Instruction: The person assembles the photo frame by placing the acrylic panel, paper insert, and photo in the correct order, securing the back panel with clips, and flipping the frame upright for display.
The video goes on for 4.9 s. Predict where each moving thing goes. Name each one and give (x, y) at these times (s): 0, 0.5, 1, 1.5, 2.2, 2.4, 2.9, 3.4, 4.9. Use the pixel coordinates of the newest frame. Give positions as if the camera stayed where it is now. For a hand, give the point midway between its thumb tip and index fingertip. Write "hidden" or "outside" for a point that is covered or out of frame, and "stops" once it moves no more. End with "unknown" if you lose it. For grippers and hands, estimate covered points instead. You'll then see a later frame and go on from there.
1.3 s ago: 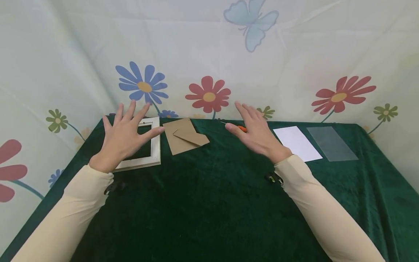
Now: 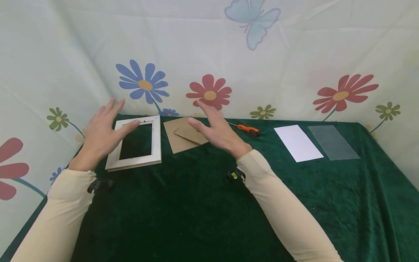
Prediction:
white photo frame: (136, 140) (136, 140) (136, 140) (136, 140) (136, 140) (136, 140) (136, 140) (136, 141) (140, 129)
right hand: (190, 112) (175, 115) (166, 113) (158, 115) (155, 127) (155, 130) (155, 136) (154, 140) (160, 126)

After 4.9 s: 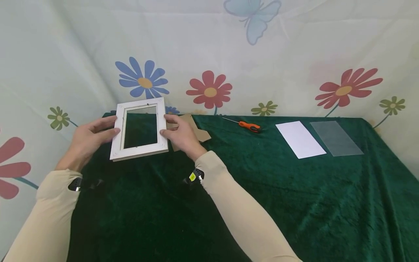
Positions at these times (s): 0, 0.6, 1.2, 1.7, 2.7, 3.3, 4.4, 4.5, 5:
white photo frame: (140, 127) (154, 122) (170, 120) (192, 126) (224, 138) (233, 145) (238, 156) stops
left hand: (118, 123) (129, 116) (145, 113) (165, 119) (198, 129) (207, 136) (213, 146) stops
right hand: (161, 123) (175, 119) (192, 117) (212, 122) (242, 135) (250, 141) (253, 151) stops

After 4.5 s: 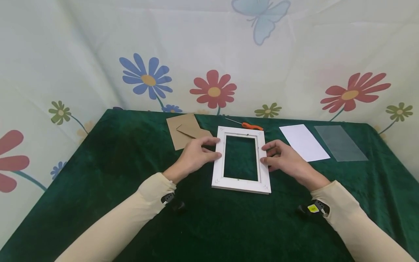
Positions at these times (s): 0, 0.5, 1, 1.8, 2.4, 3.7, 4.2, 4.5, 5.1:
right hand: (255, 153) (256, 154) (256, 154) (260, 150) (279, 118) (323, 112) (336, 115) (341, 118) (347, 126)

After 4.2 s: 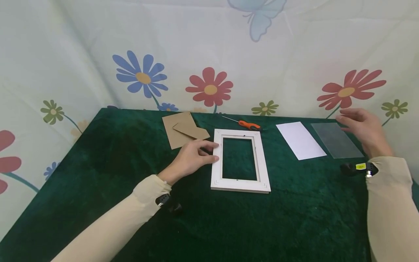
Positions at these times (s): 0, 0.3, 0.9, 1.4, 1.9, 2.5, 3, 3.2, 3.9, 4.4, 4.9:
clear acrylic panel: (336, 140) (336, 140) (336, 140) (336, 140) (336, 140) (336, 141) (341, 138) (344, 138) (333, 118) (315, 116) (297, 115)
right hand: (333, 112) (338, 115) (343, 123) (341, 131) (338, 134) (338, 136) (348, 130) (349, 124) (340, 113) (320, 114) (304, 113)

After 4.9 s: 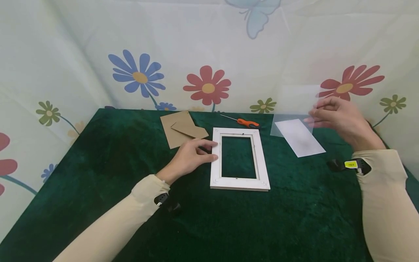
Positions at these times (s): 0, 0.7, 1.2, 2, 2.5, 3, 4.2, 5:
clear acrylic panel: (296, 112) (271, 121) (259, 127) (250, 133) (246, 136) (243, 139) (240, 144) (239, 149)
right hand: (302, 110) (280, 118) (269, 124) (259, 129) (256, 132) (253, 134) (249, 142) (249, 146)

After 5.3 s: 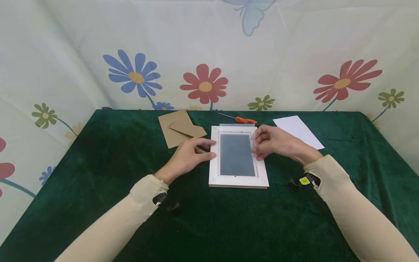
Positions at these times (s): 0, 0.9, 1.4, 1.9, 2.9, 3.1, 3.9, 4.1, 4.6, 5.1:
right hand: (247, 144) (247, 133) (245, 130) (246, 131) (246, 132) stops

